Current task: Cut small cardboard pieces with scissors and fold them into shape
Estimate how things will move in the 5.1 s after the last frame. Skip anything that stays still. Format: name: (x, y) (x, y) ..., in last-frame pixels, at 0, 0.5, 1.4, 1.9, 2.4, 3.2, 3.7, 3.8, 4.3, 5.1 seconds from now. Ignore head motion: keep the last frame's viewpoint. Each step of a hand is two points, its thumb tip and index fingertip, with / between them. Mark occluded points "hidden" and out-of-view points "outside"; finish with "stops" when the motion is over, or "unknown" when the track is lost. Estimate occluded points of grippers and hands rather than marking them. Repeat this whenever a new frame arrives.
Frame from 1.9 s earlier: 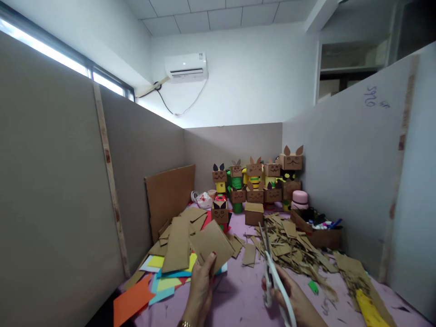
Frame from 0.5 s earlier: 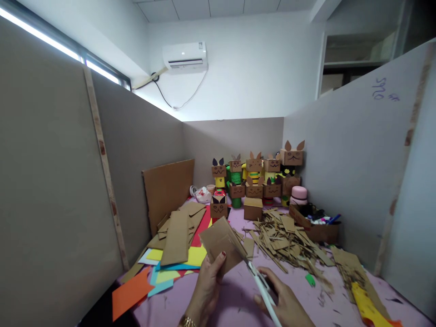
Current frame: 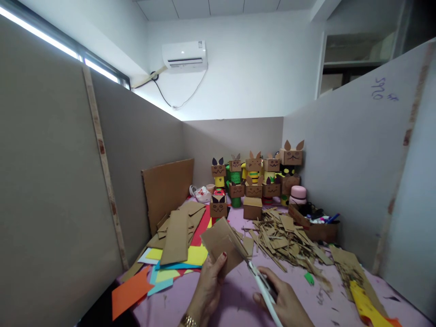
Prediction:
right hand: (255, 297)/(253, 274) (256, 297)/(253, 277) (255, 297)/(252, 285) (253, 301)/(248, 283) (258, 300)/(251, 273) (256, 299)/(250, 272) (254, 297)/(251, 273) (254, 297)/(251, 273) (255, 296)/(251, 274) (258, 295)/(253, 278)

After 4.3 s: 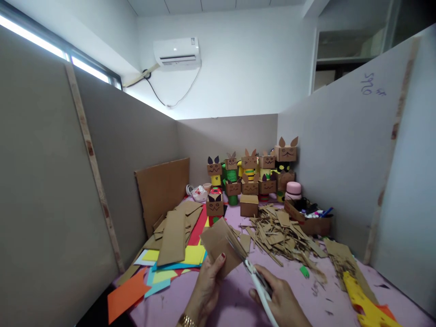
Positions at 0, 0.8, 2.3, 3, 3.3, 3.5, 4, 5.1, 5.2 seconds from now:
white-handled scissors: (251, 272) (252, 272) (254, 273) (277, 251) (275, 261) (276, 261) (292, 255) (276, 254) (280, 253)
small brown cardboard piece: (223, 247) (224, 248) (223, 248) (236, 260) (250, 274) (252, 275) (262, 259) (250, 260) (253, 261)
left hand: (224, 253)/(222, 238) (225, 254)/(224, 240) (224, 253)/(222, 240) (237, 265)/(238, 249) (252, 281)/(255, 265) (256, 280)/(256, 264) (256, 269)/(256, 257) (252, 270)/(249, 262) (254, 271)/(251, 264)
right hand: (252, 293)/(248, 271) (255, 292)/(249, 275) (255, 294)/(248, 284) (266, 263)/(266, 247) (264, 272)/(262, 245) (263, 270)/(262, 247) (274, 257)/(280, 243) (269, 263)/(273, 246) (271, 262)/(278, 245)

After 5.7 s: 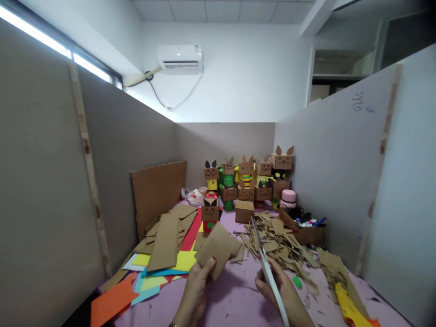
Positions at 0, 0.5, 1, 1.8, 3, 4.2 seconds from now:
white-handled scissors: (266, 264) (244, 284) (246, 282) (246, 280) (247, 281) (247, 283)
small brown cardboard piece: (218, 250) (207, 245) (220, 254) (224, 254) (226, 256) (228, 259)
left hand: (217, 257)/(214, 248) (204, 253)/(202, 248) (216, 260)/(215, 246) (218, 260)/(217, 246) (222, 264)/(221, 248) (224, 267)/(222, 249)
right hand: (255, 282)/(256, 260) (248, 315)/(246, 302) (250, 308)/(243, 295) (249, 304)/(241, 288) (247, 305)/(242, 292) (243, 306)/(243, 298)

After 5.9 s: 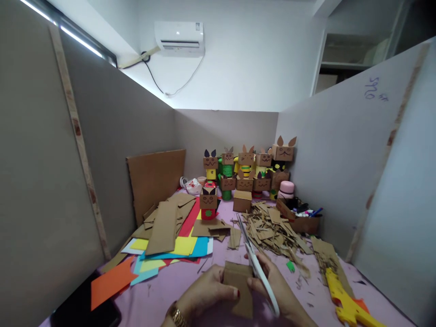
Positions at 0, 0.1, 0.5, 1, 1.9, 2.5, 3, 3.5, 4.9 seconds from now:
white-handled scissors: (253, 258) (253, 257) (276, 250) (267, 254) (244, 268) (245, 267) (244, 266) (245, 265) (247, 268)
small brown cardboard piece: (238, 288) (239, 287) (249, 259) (242, 263) (214, 244) (215, 245) (214, 244) (216, 245) (218, 247)
left hand: (238, 298)/(244, 275) (239, 296)/(244, 274) (240, 261)/(245, 250) (242, 262)/(240, 253) (213, 244)/(215, 233) (214, 244)/(215, 233) (213, 244)/(213, 231) (215, 245)/(215, 234) (218, 247)/(218, 236)
right hand: (249, 283)/(246, 261) (249, 282)/(247, 259) (260, 255)/(266, 241) (252, 258)/(261, 242) (245, 290)/(238, 259) (245, 290)/(240, 260) (246, 288)/(241, 259) (246, 287)/(241, 257) (248, 289)/(244, 274)

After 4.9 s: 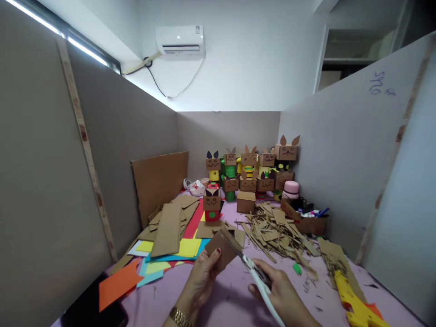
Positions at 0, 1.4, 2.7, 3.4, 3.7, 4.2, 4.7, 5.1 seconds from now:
white-handled scissors: (252, 270) (251, 268) (249, 268) (251, 269) (253, 269) (255, 269) (260, 263) (276, 254)
small brown cardboard piece: (223, 249) (224, 253) (220, 251) (224, 254) (227, 258) (229, 258) (245, 291) (251, 272)
left hand: (222, 248)/(223, 237) (225, 251)/(226, 247) (220, 248)/(221, 238) (225, 253)/(230, 246) (228, 255)/(232, 246) (230, 257)/(234, 245) (250, 295)/(256, 292) (248, 270)/(251, 258)
right hand: (253, 291)/(249, 276) (245, 283)/(245, 271) (249, 291)/(245, 262) (252, 290)/(245, 262) (253, 291)/(246, 267) (249, 283)/(247, 263) (253, 284)/(251, 257) (260, 264)/(264, 246)

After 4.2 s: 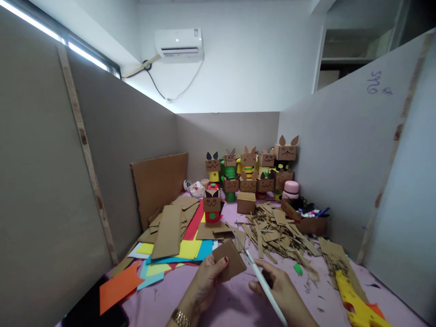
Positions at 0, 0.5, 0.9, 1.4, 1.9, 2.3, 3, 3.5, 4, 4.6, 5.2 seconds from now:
white-handled scissors: (255, 270) (260, 264) (275, 255) (272, 258) (268, 261) (251, 271) stops
small brown cardboard piece: (229, 260) (245, 293) (252, 273) (246, 270) (240, 269) (214, 251) (217, 254) (217, 254) (219, 255) (220, 257) (222, 259)
left hand: (230, 259)/(234, 246) (250, 296)/(256, 293) (248, 271)/(251, 259) (250, 269)/(251, 258) (244, 265)/(244, 254) (219, 249)/(217, 241) (223, 251)/(223, 242) (223, 252)/(223, 245) (224, 254)/(225, 245) (225, 254)/(226, 246) (228, 257)/(229, 247)
right hand: (250, 285)/(247, 264) (253, 286)/(251, 258) (260, 265)/(264, 247) (257, 266)/(264, 248) (254, 268)/(259, 250) (254, 293)/(247, 259) (253, 293)/(245, 264) (252, 292)/(246, 267) (252, 293)/(246, 265) (253, 294)/(246, 271) (252, 293)/(246, 269)

